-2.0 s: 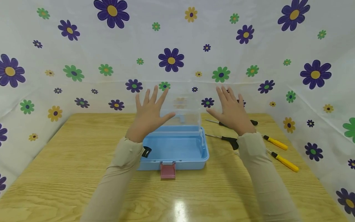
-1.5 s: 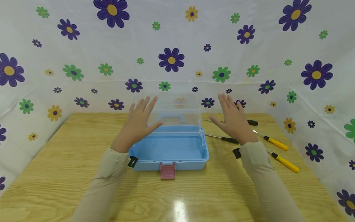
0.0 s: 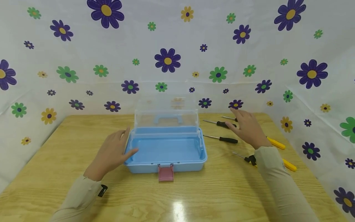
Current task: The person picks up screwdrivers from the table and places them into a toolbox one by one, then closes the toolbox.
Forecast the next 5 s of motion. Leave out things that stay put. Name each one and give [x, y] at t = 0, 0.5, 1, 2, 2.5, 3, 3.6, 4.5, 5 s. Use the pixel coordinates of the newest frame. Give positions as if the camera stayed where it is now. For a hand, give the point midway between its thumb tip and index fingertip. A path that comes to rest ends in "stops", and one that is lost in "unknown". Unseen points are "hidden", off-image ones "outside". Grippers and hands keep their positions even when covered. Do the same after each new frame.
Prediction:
left hand: [131, 137] [131, 142] [131, 144] [133, 147] stops
right hand: [220, 116] [221, 121] [219, 126] [219, 132] [218, 135] [218, 137] [220, 139] [222, 140] [222, 136]

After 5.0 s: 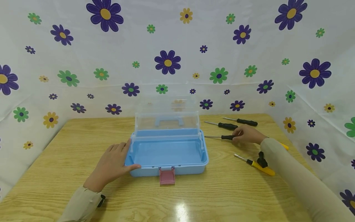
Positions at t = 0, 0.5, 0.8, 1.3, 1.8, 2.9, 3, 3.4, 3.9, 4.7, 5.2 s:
slim black-handled screwdriver: [223, 137] [223, 136] [222, 135] [223, 134] [222, 134] [223, 129] [224, 126] [225, 118] [222, 113] [208, 114] [194, 116]
right hand: [223, 137] [224, 136] [224, 134] [224, 132] [223, 133] [223, 128] [224, 127] [227, 121] [224, 116] [211, 116] [197, 117]

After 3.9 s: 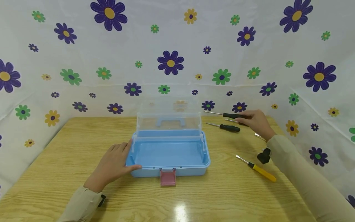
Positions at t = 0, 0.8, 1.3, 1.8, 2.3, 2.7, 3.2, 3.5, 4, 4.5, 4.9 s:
slim black-handled screwdriver: [225, 115] [210, 115] [196, 117] [187, 119] [182, 122] stops
right hand: [227, 117] [213, 117] [200, 118] [190, 120] [186, 121] [185, 122] [185, 122] [187, 122] [192, 120] [203, 115] [215, 113]

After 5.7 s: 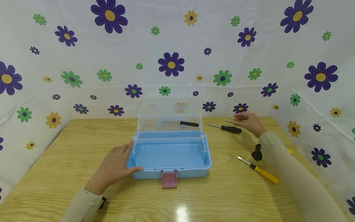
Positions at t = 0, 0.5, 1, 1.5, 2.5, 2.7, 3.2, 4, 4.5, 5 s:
right hand: [224, 119] [223, 122] [222, 124] [224, 126] [223, 129] [223, 129] [223, 129] [223, 128] [223, 128] [226, 124]

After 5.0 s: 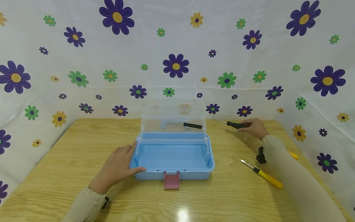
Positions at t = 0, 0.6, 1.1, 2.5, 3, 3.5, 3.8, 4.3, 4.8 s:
thick black-handled screwdriver: [230, 123] [232, 121] [235, 119] [244, 112] [238, 113] [228, 112] [221, 112] [210, 114] [201, 117]
right hand: [229, 126] [232, 124] [234, 122] [244, 116] [239, 116] [230, 116] [223, 116] [213, 117] [205, 119]

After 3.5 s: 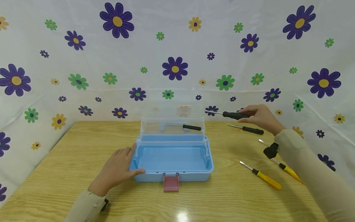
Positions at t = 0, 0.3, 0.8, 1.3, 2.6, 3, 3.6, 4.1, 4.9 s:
thick black-handled screwdriver: [226, 114] [220, 114] [209, 116] [200, 118] [183, 125] [180, 129] stops
right hand: [229, 118] [222, 118] [212, 118] [204, 121] [188, 126] [184, 130] [184, 130] [186, 130] [187, 128]

